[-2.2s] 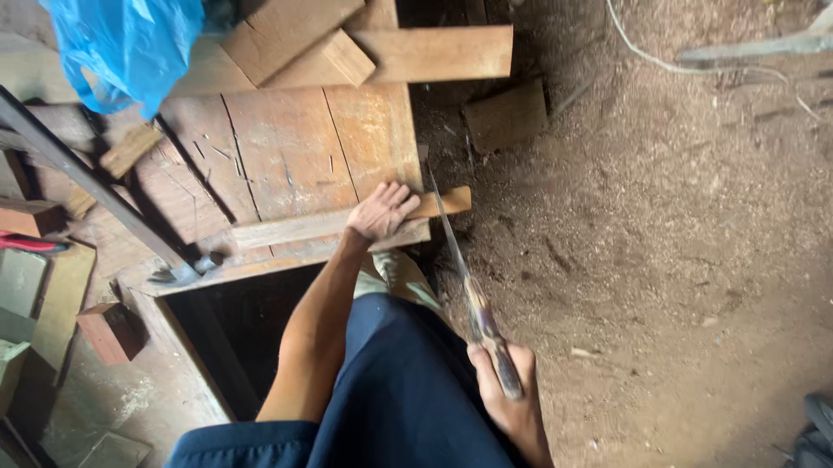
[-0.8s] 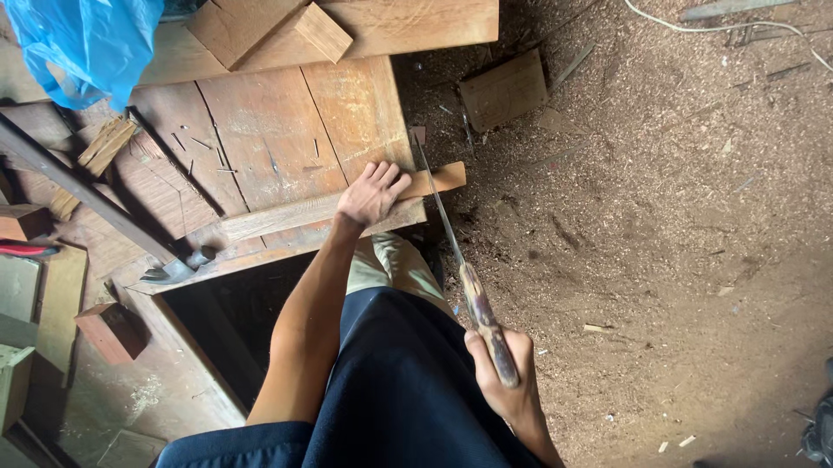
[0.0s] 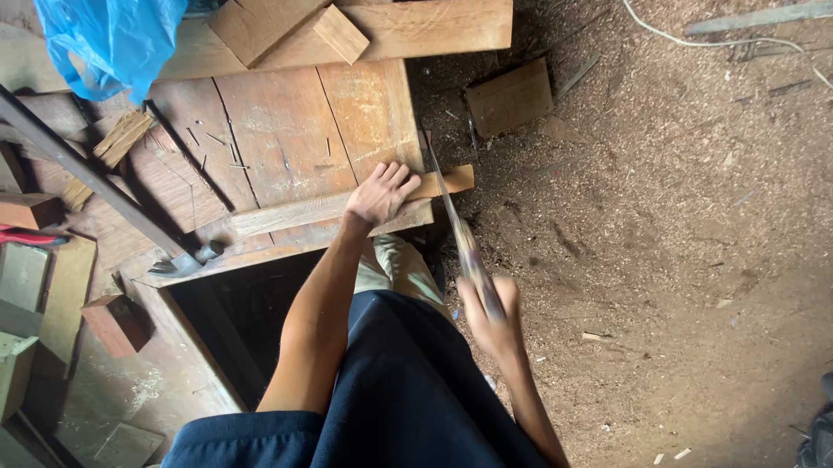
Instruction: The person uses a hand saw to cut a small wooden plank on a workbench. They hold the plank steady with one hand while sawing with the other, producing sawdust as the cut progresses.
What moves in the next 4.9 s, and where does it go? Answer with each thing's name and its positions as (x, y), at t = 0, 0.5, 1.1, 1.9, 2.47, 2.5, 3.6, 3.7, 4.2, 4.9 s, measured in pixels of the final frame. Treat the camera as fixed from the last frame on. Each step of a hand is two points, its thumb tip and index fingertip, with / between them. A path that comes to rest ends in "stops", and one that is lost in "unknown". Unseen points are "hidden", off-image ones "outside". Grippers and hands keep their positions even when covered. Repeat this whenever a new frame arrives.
hand saw with wooden handle: (459, 230) (444, 210) (468, 276) (462, 273) (457, 269) (459, 276) (432, 182) (433, 174) (440, 210) (459, 273)
left hand: (418, 202)/(407, 185) (415, 205)/(406, 188) (417, 200)/(405, 174) (415, 198)/(398, 172) (413, 195)/(394, 167) (414, 195)/(396, 167) (412, 194)/(396, 169) (412, 196)/(397, 172) (413, 194)/(395, 170) (413, 188)/(396, 162)
right hand: (458, 279)/(459, 299) (443, 253)/(449, 272) (470, 336)/(474, 354) (462, 326)/(464, 340) (458, 327)/(461, 341) (460, 338)/(464, 352) (426, 215)/(433, 233) (428, 223)/(435, 241) (435, 254)/(439, 276) (455, 335)/(460, 358)

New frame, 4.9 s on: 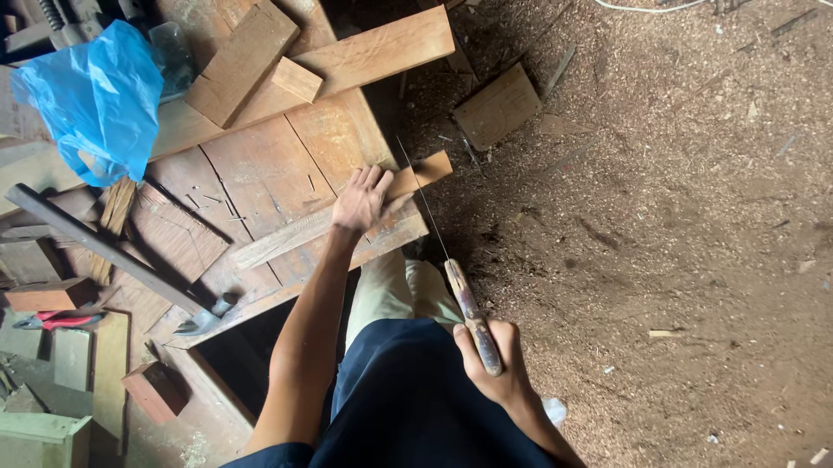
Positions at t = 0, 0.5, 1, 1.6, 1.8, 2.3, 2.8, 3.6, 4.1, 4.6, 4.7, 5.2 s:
hand saw with wooden handle: (450, 263) (454, 254) (451, 242) (450, 223) (437, 196) (451, 231) (420, 174) (446, 226) (416, 172) (423, 186) (418, 170) (451, 230)
left hand: (404, 199)/(384, 179) (408, 199)/(388, 170) (387, 178)/(378, 158) (402, 181)/(388, 167) (403, 183)/(391, 171) (406, 186)/(394, 174) (404, 186)/(391, 173) stops
right hand: (458, 328)/(468, 352) (458, 317)/(468, 345) (451, 299)/(469, 334) (455, 284)/(482, 323) (439, 235)/(448, 270) (458, 286)/(467, 315) (421, 207)/(429, 234) (454, 272)/(456, 295) (415, 196)/(421, 218) (428, 221)/(436, 246) (411, 195)/(422, 219) (457, 263)/(456, 277)

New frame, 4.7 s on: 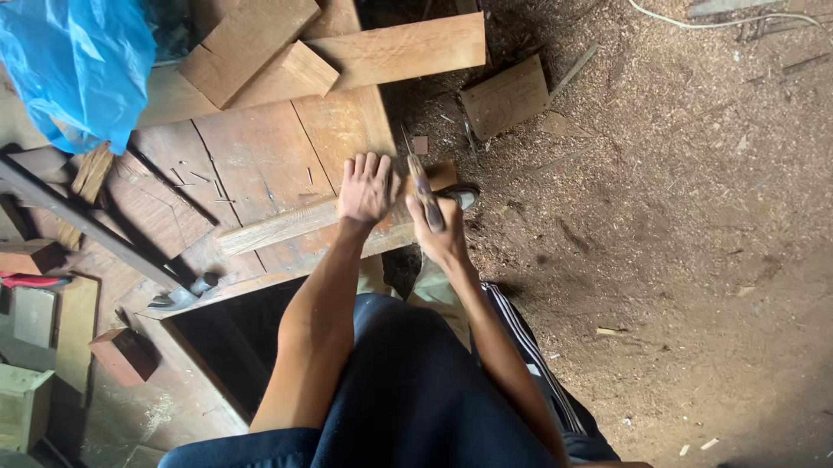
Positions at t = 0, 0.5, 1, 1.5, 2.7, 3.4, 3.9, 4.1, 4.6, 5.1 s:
hand saw with wooden handle: (419, 175) (448, 250) (452, 266) (416, 174) (467, 271) (475, 225) (475, 221) (477, 214) (479, 230) (478, 251)
narrow wooden plank: (338, 209) (333, 209) (334, 204) (334, 206) (315, 206) (328, 192) (373, 211) (372, 205) (276, 124) (173, 66)
left hand: (395, 172)/(380, 158) (396, 174)/(381, 156) (397, 169)/(381, 152) (394, 168)/(378, 151) (395, 165)/(380, 147) (392, 183)/(371, 149) (400, 173)/(390, 149) (393, 158)/(389, 145) (352, 93)/(349, 52) outside
right hand: (409, 200)/(416, 224) (451, 286)/(447, 294) (454, 320)/(452, 338) (411, 201)/(419, 224) (469, 312)/(467, 328) (468, 265)/(474, 280) (467, 267)/(472, 282) (469, 263)/(473, 277) (471, 269)/(477, 286) (471, 294)/(477, 311)

